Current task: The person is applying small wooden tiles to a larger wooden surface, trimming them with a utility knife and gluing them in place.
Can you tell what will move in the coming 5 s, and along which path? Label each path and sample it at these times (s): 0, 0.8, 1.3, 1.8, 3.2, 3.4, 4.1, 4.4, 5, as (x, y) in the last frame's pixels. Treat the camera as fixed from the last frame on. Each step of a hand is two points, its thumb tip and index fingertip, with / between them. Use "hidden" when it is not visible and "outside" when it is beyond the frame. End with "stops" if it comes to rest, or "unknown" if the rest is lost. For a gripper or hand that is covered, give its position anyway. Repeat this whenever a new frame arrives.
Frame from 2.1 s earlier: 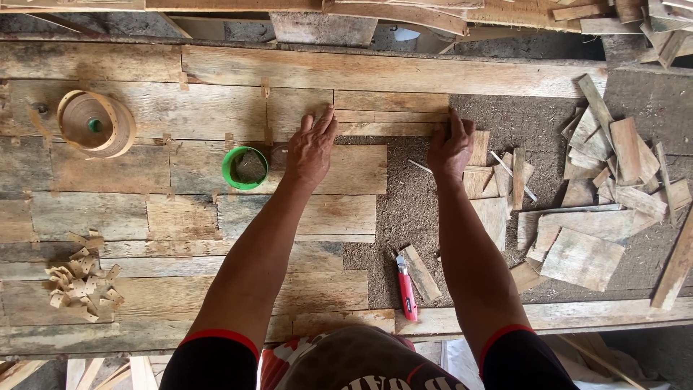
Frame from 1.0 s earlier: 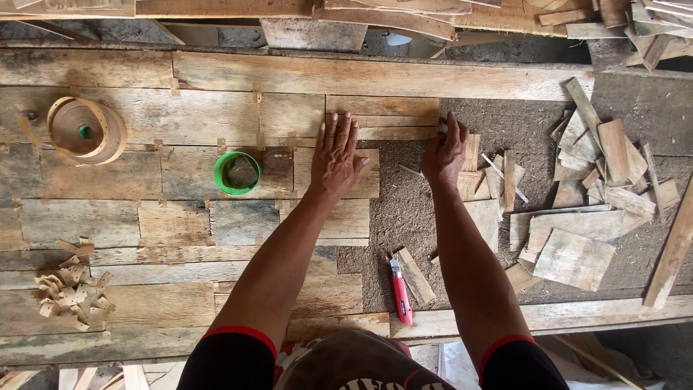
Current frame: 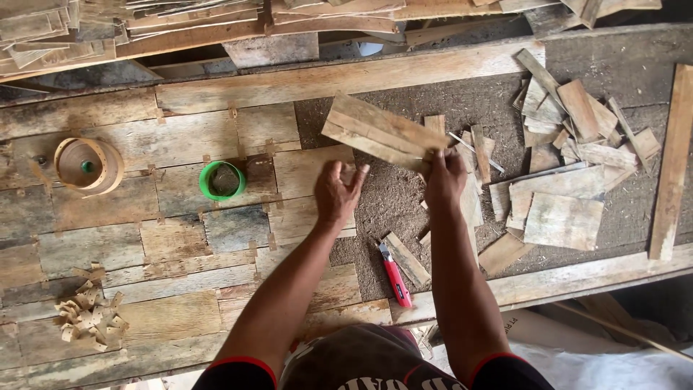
narrow wooden strips: (384, 133) (400, 230) (401, 242) (413, 246) (433, 239) (437, 244) (440, 245) (450, 249) (527, 266)
left hand: (366, 168)/(345, 163) (412, 235)/(396, 227) (411, 235)/(397, 222) (416, 235)/(405, 230) (424, 239)/(403, 227) (429, 246)/(426, 238) (416, 237)/(413, 234) (401, 221)/(402, 227) (361, 188)/(360, 192)
right hand: (435, 151)/(433, 153) (416, 245)/(418, 221) (454, 240)/(442, 230) (431, 246)/(437, 231) (442, 248)/(442, 236) (439, 249)/(439, 237) (443, 257)/(436, 244) (449, 265)/(443, 259) (513, 277)/(500, 268)

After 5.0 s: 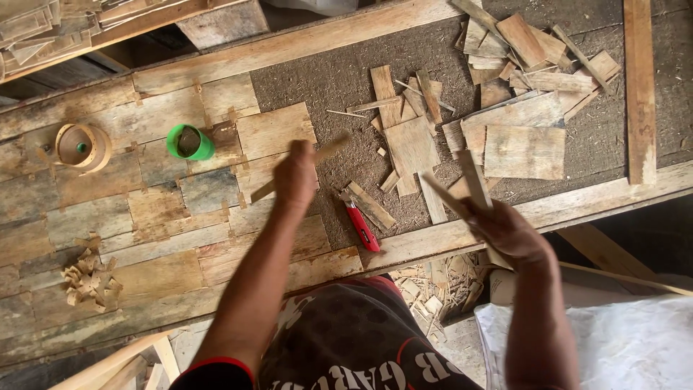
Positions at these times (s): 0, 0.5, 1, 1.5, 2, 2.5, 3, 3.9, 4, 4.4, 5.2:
narrow wooden strips: (474, 200) (425, 177) (438, 163) (436, 159) (442, 178) (426, 140) (432, 132) stops
wide rectangular wooden tile: (509, 115) (509, 115) (509, 115) (509, 115) (509, 115) (509, 115) (514, 119) (597, 113) (538, 114) (360, 159) (319, 183)
left hand: (314, 150)/(315, 154) (388, 180)/(387, 181) (381, 167)/(394, 204) (393, 184)/(391, 212) (381, 168)/(391, 187) (365, 161)/(375, 166) (352, 188)/(358, 196) (360, 186)/(358, 197) (371, 181)/(368, 187) (362, 173)/(364, 174) (321, 193)/(327, 192)
right hand: (466, 216)/(454, 210) (405, 184)/(406, 176) (421, 163)/(417, 165) (419, 165)/(413, 173) (423, 181)/(421, 179) (414, 152)/(418, 156) (462, 140)/(477, 120) (650, 152)/(677, 140) (599, 150)/(615, 141) (432, 166)/(427, 158) (402, 170)/(400, 173)

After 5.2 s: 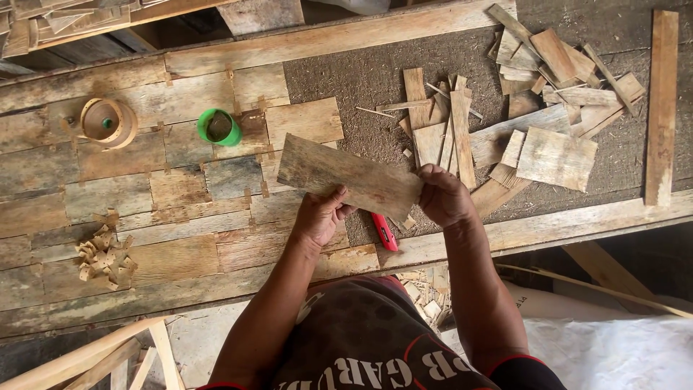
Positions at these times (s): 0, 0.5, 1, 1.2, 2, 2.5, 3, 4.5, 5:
wide rectangular wooden tile: (350, 177) (346, 178) (349, 180) (341, 170) (361, 206) (357, 220) (350, 215) (351, 161) (358, 92)
left hand: (341, 188)/(347, 187) (337, 187)/(341, 183) (342, 188)/(344, 181) (335, 180)/(338, 173) (365, 212)/(363, 211) (357, 226)/(357, 207) (357, 224)/(355, 227) (307, 186)/(308, 184) (290, 203)/(290, 200)
right hand: (425, 172)/(423, 176) (427, 176)/(414, 179) (408, 193)/(403, 188) (403, 190)/(397, 186) (393, 196)/(387, 191) (389, 207)/(389, 214) (381, 210)/(374, 199) (410, 161)/(412, 145) (409, 102)/(413, 95)

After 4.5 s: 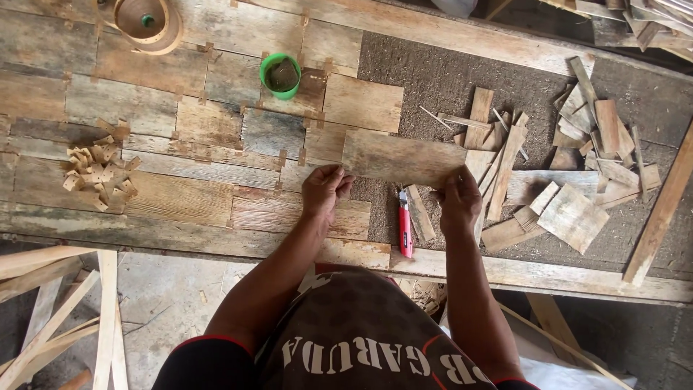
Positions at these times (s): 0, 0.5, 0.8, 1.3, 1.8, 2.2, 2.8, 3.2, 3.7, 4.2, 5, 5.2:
narrow wooden strips: (505, 169) (505, 169) (505, 169) (505, 169) (505, 169) (505, 169) (505, 169) (526, 177) (552, 141) (559, 140) stops
wide rectangular wooden tile: (404, 160) (422, 92) (423, 77) (428, 70) (361, 175) (304, 189) (262, 224) (259, 236) (304, 226) (372, 205) (418, 184) (411, 180)
red utility knife: (405, 224) (405, 224) (405, 224) (405, 224) (405, 224) (407, 224) (439, 201) (459, 187) (512, 173) (514, 193) (478, 192) (471, 183)
bunch of wood scraps: (481, 149) (481, 149) (481, 149) (481, 149) (481, 149) (481, 149) (481, 149) (500, 158) (526, 128) stops
left hand: (341, 169)/(341, 168) (319, 183)/(319, 179) (292, 228)/(291, 222) (298, 239)/(294, 231) (319, 194)/(314, 188) (268, 215)/(264, 215) (229, 257)/(223, 253) (228, 275)/(221, 271) (270, 263)/(261, 257) (332, 223)/(330, 222) (352, 208)/(348, 190) (357, 212)/(348, 187)
right hand: (452, 175)/(459, 161) (465, 117)/(469, 110) (467, 92)/(471, 87) (471, 90)/(476, 84) (408, 180)/(410, 173) (396, 231)/(430, 201) (434, 211)/(452, 201) (453, 201)/(470, 186) (503, 186)/(525, 178) (507, 204)/(507, 206) (462, 203)/(463, 204) (455, 196)/(457, 195)

